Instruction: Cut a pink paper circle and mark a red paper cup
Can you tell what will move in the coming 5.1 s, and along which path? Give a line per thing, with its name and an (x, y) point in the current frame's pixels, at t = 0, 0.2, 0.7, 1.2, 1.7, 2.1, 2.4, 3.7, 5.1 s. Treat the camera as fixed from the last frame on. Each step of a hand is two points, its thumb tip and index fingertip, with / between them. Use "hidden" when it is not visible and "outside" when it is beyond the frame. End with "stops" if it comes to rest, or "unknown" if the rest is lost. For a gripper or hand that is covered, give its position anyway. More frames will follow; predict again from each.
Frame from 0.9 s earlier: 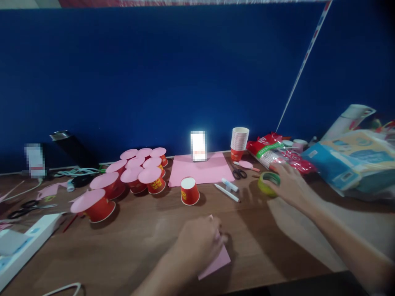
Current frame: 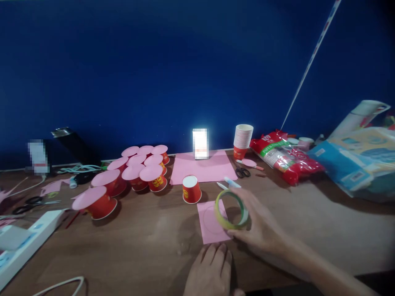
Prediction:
yellow-green tape roll: (231, 210) (216, 217) stops
left hand: (245, 291)/(232, 252) (244, 294)/(230, 253) (243, 291)/(228, 255) (237, 284)/(225, 255) (234, 283)/(223, 255) (229, 284)/(223, 254) (235, 280)/(225, 251) (226, 264)/(223, 252) (231, 273)/(226, 254)
right hand: (232, 228)/(231, 189) (217, 237)/(212, 198) (214, 239)/(213, 199) (220, 225)/(220, 191) (247, 186)/(240, 180) (247, 192)/(243, 179) (218, 237)/(219, 193) (216, 233)/(218, 194) (252, 186)/(246, 180)

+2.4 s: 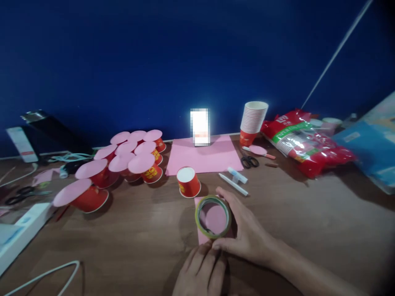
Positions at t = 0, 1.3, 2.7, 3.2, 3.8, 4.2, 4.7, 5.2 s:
white marker pen: (233, 184) (233, 184) (233, 184) (229, 182) (234, 181) (236, 190) (238, 184) (222, 178)
left hand: (236, 293)/(224, 256) (225, 276)/(223, 257) (231, 287)/(226, 261) (219, 271)/(222, 259) (239, 270)/(243, 259) (230, 245)/(231, 225) (228, 235)/(230, 227) (222, 234)/(225, 223)
right hand: (217, 242)/(220, 191) (215, 237)/(219, 191) (262, 183)/(255, 174) (238, 190)/(235, 182) (239, 190)/(234, 175) (240, 190)/(232, 186) (238, 190)/(234, 181) (223, 182)/(220, 176)

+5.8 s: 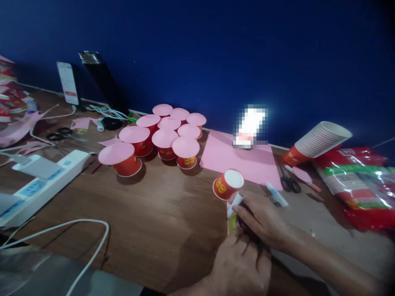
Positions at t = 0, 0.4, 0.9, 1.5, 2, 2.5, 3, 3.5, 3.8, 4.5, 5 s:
yellow-green tape roll: (241, 226) (240, 226) (241, 227) (249, 228) (250, 228) (251, 227) (249, 226) (247, 224) (247, 225) (248, 227) (257, 237)
white marker pen: (235, 205) (232, 203) (231, 203) (238, 199) (249, 195) (273, 201) (298, 226) (308, 258) (316, 278) outside outside
left hand: (264, 255)/(269, 248) (264, 254)/(269, 247) (263, 254)/(270, 246) (264, 251)/(267, 248) (262, 252)/(269, 248) (264, 254)/(273, 250) (261, 256)/(275, 251) (259, 255)/(273, 252) (263, 257)/(275, 254) (262, 262)/(276, 249) (269, 243)/(272, 211)
right hand: (235, 206)/(236, 210) (231, 205)/(237, 210) (230, 206)/(233, 209) (237, 197)/(241, 203) (248, 192)/(247, 199) (270, 199)/(264, 203) (293, 226)/(285, 225) (302, 257)/(290, 249) (308, 277)/(294, 264) (335, 293)/(320, 275) outside

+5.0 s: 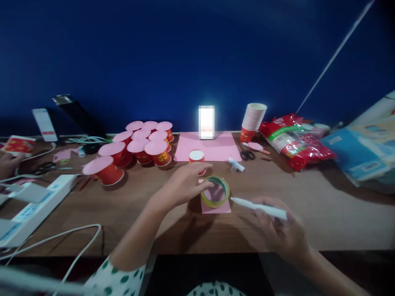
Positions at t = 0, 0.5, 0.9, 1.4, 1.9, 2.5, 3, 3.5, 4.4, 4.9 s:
white marker pen: (259, 208) (215, 237) (184, 216) (185, 214) (184, 212) (184, 212) (187, 212) (194, 218) (223, 228) (238, 219)
left hand: (212, 185)/(214, 167) (215, 205)/(223, 182) (215, 205)/(216, 188) (213, 202)/(214, 189) (213, 202)/(215, 188) (212, 204)/(215, 189) (214, 206)/(218, 187) (214, 206)/(222, 185) (216, 205)/(225, 184) (216, 205)/(224, 187)
right hand: (259, 211)/(254, 204) (218, 245)/(209, 233) (183, 222)/(187, 208) (189, 209)/(190, 201) (194, 208)/(191, 201) (189, 210)/(190, 203) (187, 212)/(191, 202) (191, 226)/(194, 211) (234, 238)/(215, 226) (241, 222)/(229, 214)

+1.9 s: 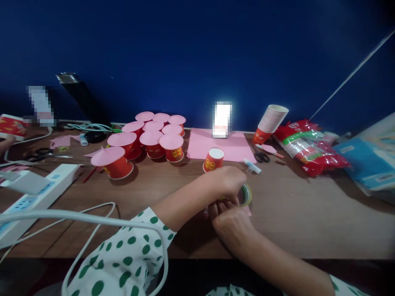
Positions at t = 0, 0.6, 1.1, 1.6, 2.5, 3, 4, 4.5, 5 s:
yellow-green tape roll: (242, 195) (242, 195) (240, 195) (239, 195) (243, 195) (244, 194) (245, 195) (245, 194) (267, 176)
white marker pen: (206, 213) (206, 214) (210, 213) (217, 220) (249, 232) (264, 224) (271, 210) (287, 205) (286, 180)
left hand: (238, 204)/(237, 190) (237, 206)/(237, 190) (239, 209)/(241, 189) (239, 209)/(244, 187) (242, 207)/(248, 186) (243, 208)/(247, 189) (242, 206)/(247, 189) (242, 203)/(246, 185) (263, 188)/(270, 152)
right hand: (215, 209)/(210, 202) (209, 210)/(209, 203) (208, 213)/(211, 202) (213, 229)/(216, 213) (261, 243)/(242, 230) (269, 227)/(255, 217) (271, 212)/(262, 208) (288, 209)/(281, 200) (278, 200)/(278, 183)

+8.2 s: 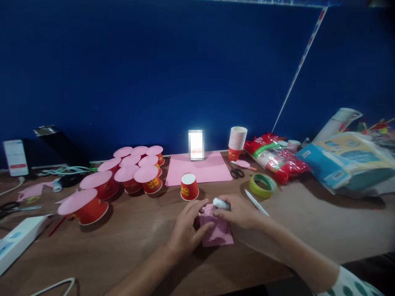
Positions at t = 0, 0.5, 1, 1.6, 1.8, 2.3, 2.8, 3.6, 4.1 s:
small pink paper square: (217, 228) (217, 228) (217, 228) (217, 228) (217, 228) (217, 228) (214, 227) (217, 218) (199, 212)
white and blue glue stick: (222, 204) (216, 202) (214, 212) (209, 216) (215, 207) (240, 190) stops
black-handled scissors: (236, 172) (236, 172) (236, 172) (236, 172) (236, 172) (236, 172) (234, 167) (250, 186) (230, 211)
left hand: (210, 222)/(209, 202) (203, 209)/(203, 199) (202, 211)/(199, 202) (207, 221)/(204, 212) (208, 219)/(204, 201) (205, 218)/(202, 210) (205, 225)/(204, 213) (207, 206)/(206, 200) (191, 201)/(188, 196)
right hand: (214, 209)/(217, 211) (215, 203)/(208, 206) (216, 217)/(208, 212) (212, 222)/(208, 220) (218, 210)/(217, 210) (234, 172)/(236, 171) (235, 168)/(235, 165) (241, 194)/(240, 182) (227, 220)/(222, 212)

